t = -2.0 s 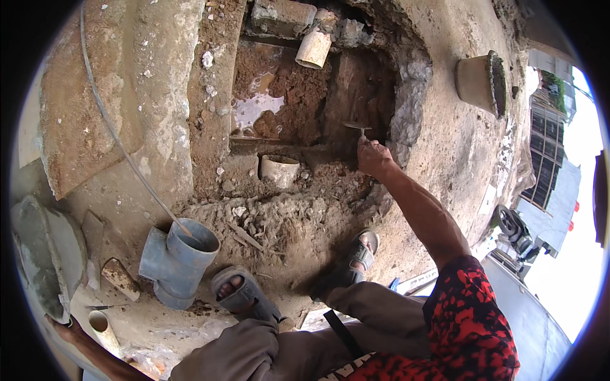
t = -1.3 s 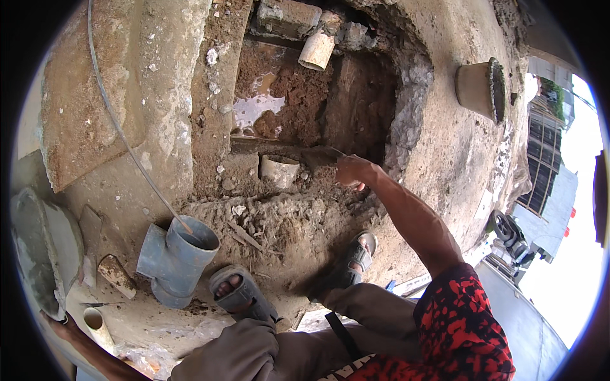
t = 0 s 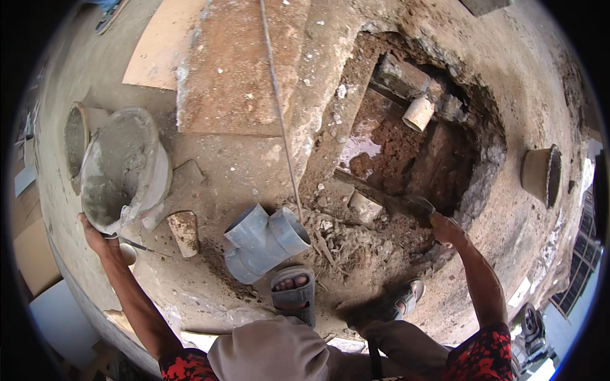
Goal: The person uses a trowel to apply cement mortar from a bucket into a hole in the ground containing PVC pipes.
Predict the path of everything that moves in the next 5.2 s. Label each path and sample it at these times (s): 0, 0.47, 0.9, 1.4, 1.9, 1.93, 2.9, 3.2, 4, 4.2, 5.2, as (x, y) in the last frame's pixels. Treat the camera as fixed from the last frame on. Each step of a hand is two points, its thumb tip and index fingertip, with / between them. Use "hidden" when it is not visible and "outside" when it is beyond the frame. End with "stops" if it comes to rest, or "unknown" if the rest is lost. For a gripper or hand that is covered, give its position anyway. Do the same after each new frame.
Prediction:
trowel with wooden handle: (426, 209) (410, 130) (135, 185) (122, 181) stops
whitish bucket of mortar: (124, 171) (114, 137) (124, 152) stops
tan bucket of water: (83, 141) (83, 141) (83, 141) (93, 130) (64, 163) (60, 165) (458, 171) (438, 168) (426, 188) (426, 183) (513, 293)
left hand: (83, 214)/(93, 199) (85, 204)/(93, 179) (87, 191)/(96, 194) (91, 150)/(97, 143) (58, 201)/(63, 193) (55, 206)/(60, 197) (425, 180)/(420, 142) (419, 160)/(414, 142) (413, 176)/(409, 157) (410, 171)/(405, 154) (500, 286)/(496, 265)
right hand: (436, 226)/(433, 217) (440, 204)/(432, 156) (142, 246)/(150, 201) (476, 236)/(473, 222) (488, 280)/(487, 272) (485, 280)/(485, 272) (458, 293)/(457, 285) (452, 301)/(451, 294) (453, 294)/(450, 286) (458, 292)/(456, 283) (398, 288)/(393, 274)

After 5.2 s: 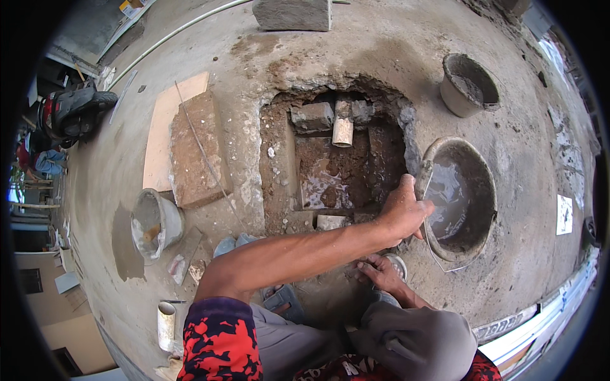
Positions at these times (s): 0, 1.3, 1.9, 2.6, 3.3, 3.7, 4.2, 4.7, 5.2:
trowel with wooden handle: (151, 232) (151, 232) (164, 222) (171, 224) (180, 249) (248, 203) (383, 164) (377, 154) (383, 155)
whitish bucket of mortar: (156, 224) (156, 224) (155, 222) (155, 239) (165, 240) stops
tan bucket of water: (457, 199) (479, 258) stops
left hand: (432, 203)/(419, 190) (122, 236)/(115, 241) (138, 245)/(142, 239) (133, 249)/(135, 244) (138, 239)/(143, 234) (130, 244)/(136, 238) (131, 246)/(135, 245) (126, 249)/(132, 247) (129, 252)/(136, 247)
right hand: (361, 267)/(355, 258) (223, 236)/(217, 215) (163, 219)/(175, 208) (194, 240)/(186, 229) (193, 256)/(192, 243) (285, 216)/(281, 199) (380, 183)/(389, 176) (368, 170)/(380, 164) (377, 165)/(381, 166)

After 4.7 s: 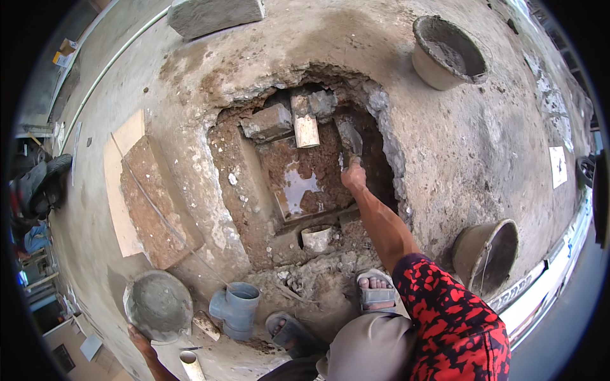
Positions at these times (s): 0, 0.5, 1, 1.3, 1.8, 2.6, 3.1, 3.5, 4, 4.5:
trowel with wooden handle: (352, 148) (358, 147) (355, 144) (352, 166) (354, 173) (162, 228) (192, 226) (197, 208) (172, 239) (185, 217)
whitish bucket of mortar: (158, 306) (162, 305) (163, 303) (161, 306) (161, 305) (144, 257) (144, 249) (142, 238) stops
left hand: (130, 326)/(134, 319) (134, 327)/(137, 318) (135, 325)/(138, 317) (135, 328)/(136, 320) (132, 327)/(135, 320) (111, 272)/(118, 265) (102, 245)/(110, 241) (96, 230)/(105, 226) (97, 225)/(108, 227) (96, 219)/(107, 228)
right hand: (345, 169)/(357, 157) (354, 161)/(359, 159) (356, 151)/(351, 156) (352, 173)/(348, 179) (356, 196)/(356, 193) (190, 253)/(168, 228) (241, 240)/(207, 233) (238, 207)/(207, 206) (215, 253)/(182, 244) (227, 236)/(192, 225)

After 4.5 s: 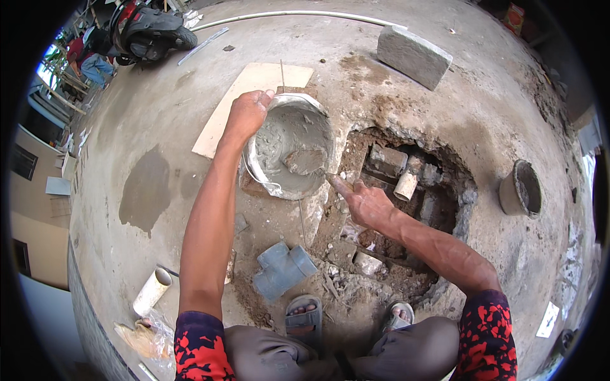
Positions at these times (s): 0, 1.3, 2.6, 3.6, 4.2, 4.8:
trowel with wooden handle: (319, 167) (316, 152) (375, 225) (422, 253) (420, 252) (423, 261)
whitish bucket of mortar: (289, 146) (293, 147) (289, 147) (280, 143) (276, 143) (286, 144)
left hand: (272, 94)/(263, 110) (286, 93)/(275, 107) (271, 92)/(267, 101) (261, 83)/(251, 86) (256, 84)/(248, 87) (267, 84)/(255, 83)
right hand: (356, 203)/(335, 176) (353, 186)/(335, 164) (414, 257)/(393, 243) (417, 262)/(417, 265) (417, 260)/(417, 264) (419, 274)/(421, 274)

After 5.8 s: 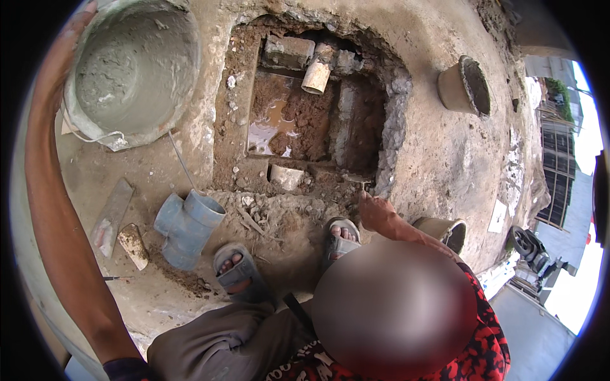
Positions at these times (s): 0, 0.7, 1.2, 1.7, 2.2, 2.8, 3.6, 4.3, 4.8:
trowel with wooden handle: (361, 184) (162, 43) (153, 83) (164, 99) (166, 92) (135, 113) (143, 75) (175, 72) (169, 127)
whitish bucket of mortar: (133, 72) (126, 73) (124, 80) (123, 83) (123, 83) (117, 86) (127, 78) stops
right hand: (368, 212)/(367, 194) (223, 91)/(197, 51) (217, 122)/(186, 94) (230, 113)/(191, 100) (228, 104)/(198, 85) (201, 102)/(168, 88) (193, 102)/(193, 66) (222, 98)/(219, 70) (202, 150)/(200, 126)

